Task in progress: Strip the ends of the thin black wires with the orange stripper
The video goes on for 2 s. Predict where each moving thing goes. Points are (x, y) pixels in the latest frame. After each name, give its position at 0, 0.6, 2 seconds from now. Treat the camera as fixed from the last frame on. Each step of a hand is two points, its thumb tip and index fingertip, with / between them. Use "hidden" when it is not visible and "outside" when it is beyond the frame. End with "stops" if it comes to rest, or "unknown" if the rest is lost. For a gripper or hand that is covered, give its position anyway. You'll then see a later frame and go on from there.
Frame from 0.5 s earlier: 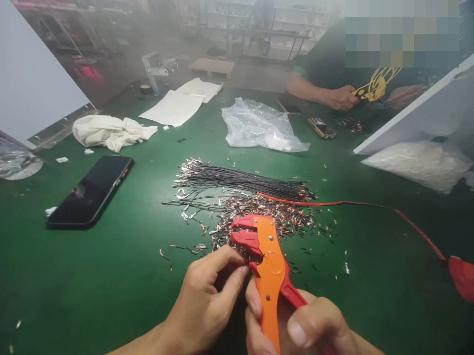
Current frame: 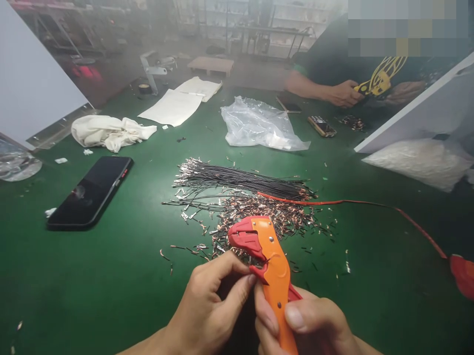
right hand: (287, 312)/(273, 328) (287, 288)/(275, 325) (289, 252)/(292, 324)

